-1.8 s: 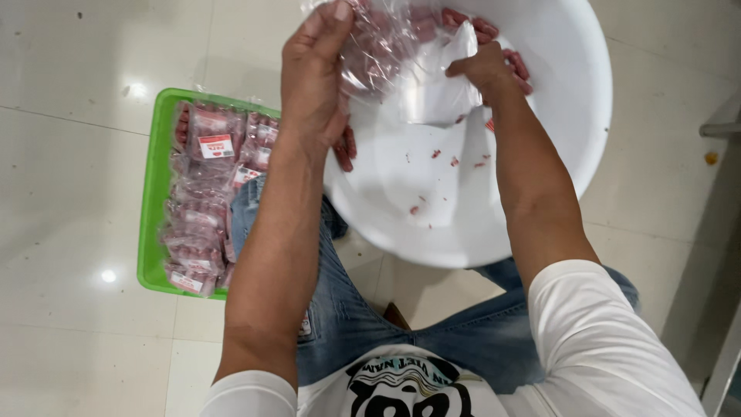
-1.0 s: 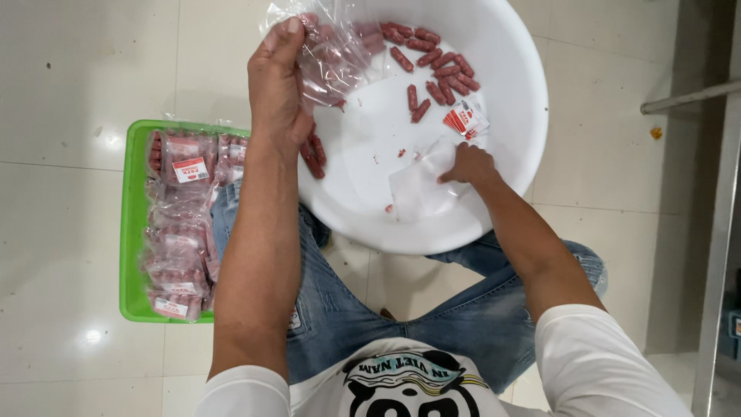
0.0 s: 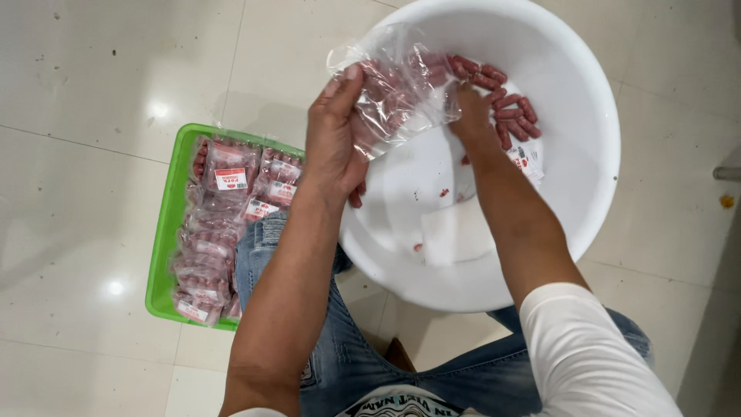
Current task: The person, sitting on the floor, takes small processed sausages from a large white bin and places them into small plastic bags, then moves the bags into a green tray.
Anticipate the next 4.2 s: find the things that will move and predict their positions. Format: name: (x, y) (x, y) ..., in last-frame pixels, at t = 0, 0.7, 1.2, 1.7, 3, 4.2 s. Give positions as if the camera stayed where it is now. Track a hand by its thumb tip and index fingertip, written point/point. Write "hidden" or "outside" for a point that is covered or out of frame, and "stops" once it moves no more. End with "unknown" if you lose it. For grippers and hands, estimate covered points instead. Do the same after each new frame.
clear plastic sausage bag: (399, 90) (471, 159) (466, 165) (402, 116) (471, 187) (391, 118)
handful of small sausages: (455, 98) outside outside (270, 253) outside (226, 360)
handful of small sausages: hidden hidden hidden (476, 140) (522, 178) (378, 88)
left hand: (361, 70)/(361, 73) (462, 135)/(468, 140) (452, 135)/(474, 141) (367, 83)/(400, 82) (459, 148)/(486, 167) (375, 110)/(390, 95)
right hand: (455, 96)/(451, 105) (508, 176)/(511, 146) (505, 156)/(515, 150) (464, 140)/(471, 141) (505, 187)/(515, 168) (429, 151)/(462, 158)

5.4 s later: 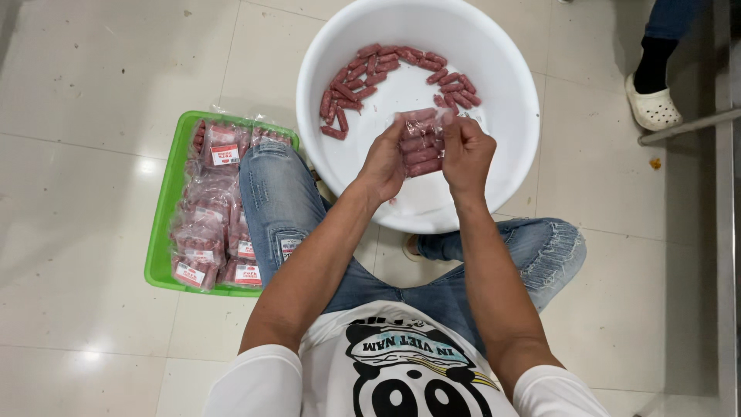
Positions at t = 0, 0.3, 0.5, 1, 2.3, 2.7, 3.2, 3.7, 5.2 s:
clear plastic sausage bag: (421, 142) (428, 141) (429, 115) (374, 82) (430, 139) (421, 121) (420, 181) (417, 205) (299, 63)
red and white paper label: hidden hidden hidden (474, 130) (429, 134) (403, 121) (405, 196) (393, 244) hidden
handful of small sausages: (423, 162) (431, 159) (422, 132) (381, 82) (419, 157) (416, 145) hidden hidden hidden
handful of small sausages: (419, 120) (424, 118) (412, 98) (359, 39) (414, 111) (397, 99) hidden hidden hidden
left hand: (403, 111)/(423, 118) (424, 118)/(424, 115) (409, 97)/(417, 93) (349, 48)/(367, 40) (414, 103)/(429, 102) (408, 103)/(405, 99) (407, 168)/(406, 158) (400, 212)/(404, 205) (293, 12)/(283, 37)
right hand: (444, 118)/(443, 124) (444, 117)/(451, 113) (472, 100)/(466, 71) (477, 136)/(485, 135) (444, 138)/(445, 144) (480, 127)/(467, 146) (427, 169)/(435, 167) (415, 209)/(417, 200) (439, 151)/(436, 153)

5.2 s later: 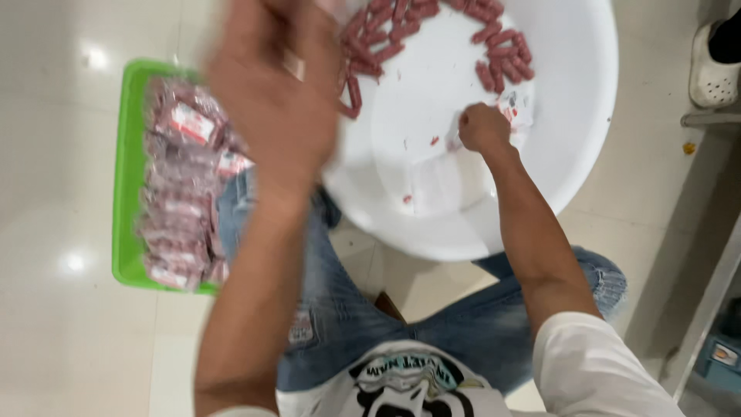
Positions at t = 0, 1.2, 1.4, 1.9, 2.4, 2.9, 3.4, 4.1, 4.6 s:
clear plastic sausage bag: (303, 29) (192, 115) stops
clear plastic sausage bag: hidden (485, 190) (477, 217) (474, 215) (471, 216) (478, 207) (487, 201) (479, 193) (508, 217)
left hand: outside/(290, 41) (458, 173)/(458, 174) (466, 187)/(466, 185) (457, 247)/(439, 211) (465, 203)/(463, 198) (469, 191)/(473, 194) (496, 208)/(466, 204) (452, 184)/(443, 178) (506, 185)/(481, 153)
right hand: (469, 130)/(463, 130) (506, 201)/(514, 188) (490, 226)/(497, 173) (502, 177)/(507, 160) (491, 183)/(487, 175) (504, 179)/(497, 192) (483, 204)/(494, 206) (495, 205)/(516, 210) (527, 181)/(534, 193)

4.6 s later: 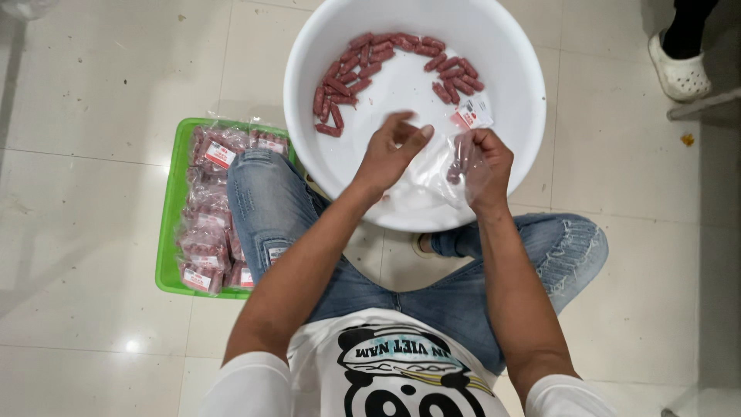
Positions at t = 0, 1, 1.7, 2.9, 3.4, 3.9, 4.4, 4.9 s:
clear plastic sausage bag: (446, 166) (323, 14) (332, 23) (411, 78) (390, 58) (368, 43) (397, 62) (412, 66)
handful of small sausages: hidden hidden (383, 108) (423, 65) (391, 68) (371, 53) (394, 79) (407, 86)
handful of small sausages: hidden hidden hidden hidden hidden (445, 96) (444, 44) (432, 50)
left hand: (427, 130)/(411, 117) (292, 3)/outside (302, 8)/(316, 6) (394, 58)/(405, 62) (364, 33)/(389, 39) (336, 22)/(354, 22) (370, 34)/(397, 41) (394, 53)/(408, 51)
right hand: (457, 137)/(462, 144) (341, 108)/(344, 86) (377, 94)/(381, 90) (445, 46)/(453, 31) (429, 30)/(432, 32) (434, 100)/(445, 98) (442, 59)/(441, 37) (462, 52)/(457, 42)

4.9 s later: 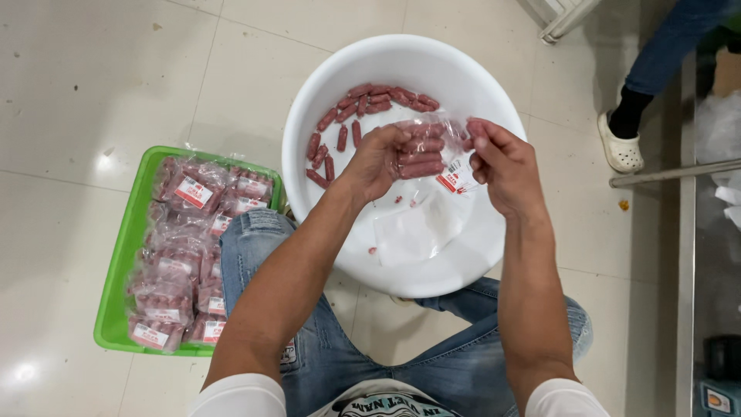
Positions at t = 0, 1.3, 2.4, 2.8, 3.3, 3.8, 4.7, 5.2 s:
clear plastic sausage bag: (427, 146) (382, 93) (380, 97) (374, 89) (375, 92) (369, 91) (372, 90) (433, 154)
handful of small sausages: (420, 163) (386, 117) (388, 120) (382, 112) (382, 115) (377, 114) (378, 114) (430, 176)
handful of small sausages: (446, 131) (377, 71) (376, 74) (369, 66) (368, 69) (361, 67) (364, 64) (433, 130)
handful of small sausages: hidden (444, 134) (443, 136) (440, 123) (446, 58) (461, 56) hidden hidden
left hand: (413, 135)/(427, 133) (377, 81)/(375, 75) (379, 85)/(377, 79) (375, 77)/(372, 71) (369, 82)/(367, 69) (369, 85)/(366, 75) (359, 75)/(361, 77) (413, 120)/(437, 124)
right hand: (476, 140)/(471, 128) (447, 143)/(448, 128) (424, 141)/(435, 142) (431, 122)/(430, 133) (467, 47)/(468, 38) (467, 39)/(470, 55) (422, 139)/(426, 136) (470, 147)/(483, 138)

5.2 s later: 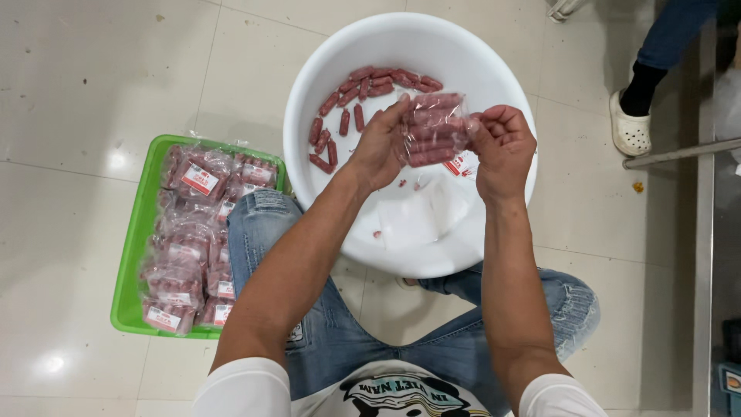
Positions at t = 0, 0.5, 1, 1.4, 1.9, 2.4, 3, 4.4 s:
clear plastic sausage bag: (435, 130) (421, 123) (419, 117) (403, 99) (380, 79) (387, 86) (412, 210) (401, 235)
red and white paper label: hidden hidden hidden hidden (465, 159) (497, 145) (447, 196) (415, 226)
handful of small sausages: (432, 152) (423, 148) (423, 138) (406, 125) (389, 106) (394, 112) (410, 231) (402, 257)
handful of small sausages: (434, 104) (414, 98) (410, 93) (389, 73) (367, 54) (374, 58) (405, 186) (389, 216)
left hand: (413, 93)/(437, 97) (401, 114)/(417, 101) (415, 105)/(426, 93) (393, 88)/(399, 76) (358, 62)/(379, 48) (363, 66)/(386, 53) (393, 190)/(416, 189) (406, 228)/(398, 218)
right hand: (473, 122)/(486, 112) (431, 174)/(434, 173) (435, 95)/(443, 102) (481, 134)/(482, 132) (455, 168)/(468, 160) (499, 145)/(500, 160) (433, 192)/(442, 207) (418, 225)/(422, 225)

